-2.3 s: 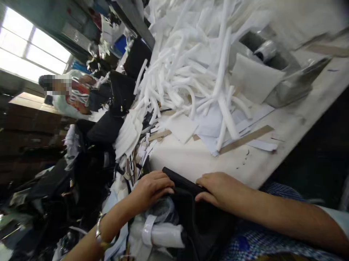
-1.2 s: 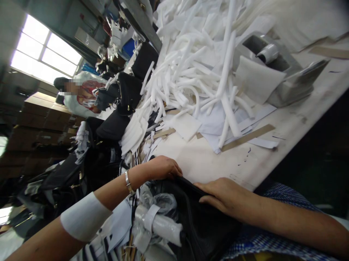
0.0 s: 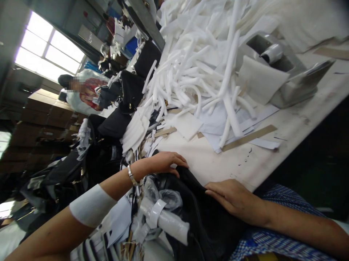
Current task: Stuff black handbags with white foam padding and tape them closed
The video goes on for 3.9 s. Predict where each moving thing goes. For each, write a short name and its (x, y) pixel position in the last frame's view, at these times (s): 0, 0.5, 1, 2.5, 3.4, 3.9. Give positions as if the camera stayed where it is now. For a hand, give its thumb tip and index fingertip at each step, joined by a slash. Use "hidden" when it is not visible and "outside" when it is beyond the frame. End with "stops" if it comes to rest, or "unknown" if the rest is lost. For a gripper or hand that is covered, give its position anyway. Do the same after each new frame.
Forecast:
black handbag with wrapped handles: (191, 214) (192, 215) (189, 217) (190, 203) (189, 200) (182, 208)
left hand: (180, 178)/(190, 170) (179, 177)/(183, 163) (170, 167)/(172, 168) (179, 170)/(180, 168) (184, 163)/(184, 164) (187, 166)/(184, 162)
right hand: (207, 191)/(210, 201) (208, 193)/(212, 201) (203, 187)/(208, 196) (186, 168)/(189, 175) (194, 170)/(190, 165) (211, 193)/(194, 188)

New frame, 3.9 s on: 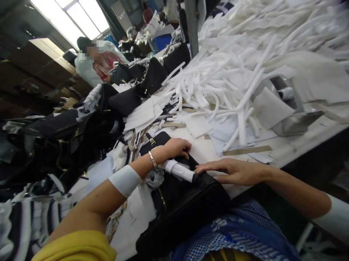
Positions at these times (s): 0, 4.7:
black handbag with wrapped handles: (177, 190) (175, 206)
left hand: (187, 159)/(187, 155) (188, 216)/(172, 198)
right hand: (214, 178)/(198, 173) (249, 144)/(244, 134)

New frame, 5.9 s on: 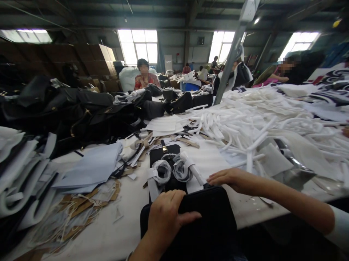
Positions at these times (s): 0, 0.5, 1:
black handbag with wrapped handles: (183, 203) (177, 195) (174, 192)
white foam sheet: (206, 161) (200, 168) hidden
left hand: (200, 214)/(184, 198) (198, 208)/(185, 203) (144, 190)/(147, 195)
right hand: (224, 182)/(207, 186) (201, 195)/(193, 203) unknown

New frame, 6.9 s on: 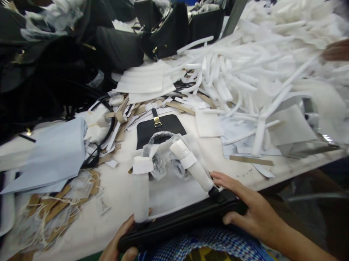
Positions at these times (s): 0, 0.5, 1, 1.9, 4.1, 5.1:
black handbag with wrapped handles: (174, 192) (172, 195) (177, 188) (177, 188) (187, 195) (179, 206)
right hand: (222, 217)/(213, 182) (219, 219)/(214, 198) (225, 162)/(216, 155) (192, 143)/(192, 131) (223, 209)/(215, 199) (317, 211)/(288, 195)

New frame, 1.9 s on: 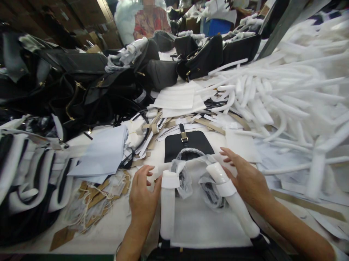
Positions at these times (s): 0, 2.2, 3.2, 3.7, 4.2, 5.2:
black handbag with wrapped handles: (201, 210) (217, 225) (205, 234) (202, 237) (203, 239) (201, 222)
white foam strip: hidden hidden (318, 229) (307, 218) (248, 221) (220, 216)
left hand: (156, 176)/(154, 168) (206, 228)/(201, 209) (216, 241)/(197, 219) (223, 252)/(197, 230) (221, 250)/(199, 236) (155, 214)/(159, 212)
right hand: (223, 165)/(223, 152) (266, 259)/(252, 242) outside outside (303, 253)/(277, 229) unknown

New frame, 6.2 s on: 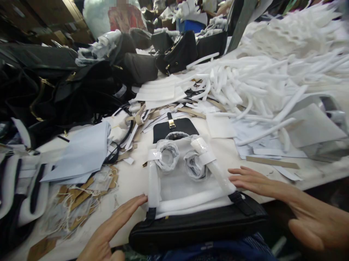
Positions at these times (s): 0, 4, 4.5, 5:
black handbag with wrapped handles: (188, 192) (169, 167) (191, 176) (193, 175)
left hand: (120, 249)/(140, 201) (199, 214)/(187, 192) (188, 213)/(199, 201) (187, 171)/(184, 153)
right hand: (284, 232)/(241, 183) outside/(166, 188) (182, 212)/(174, 178) (192, 180)/(184, 162)

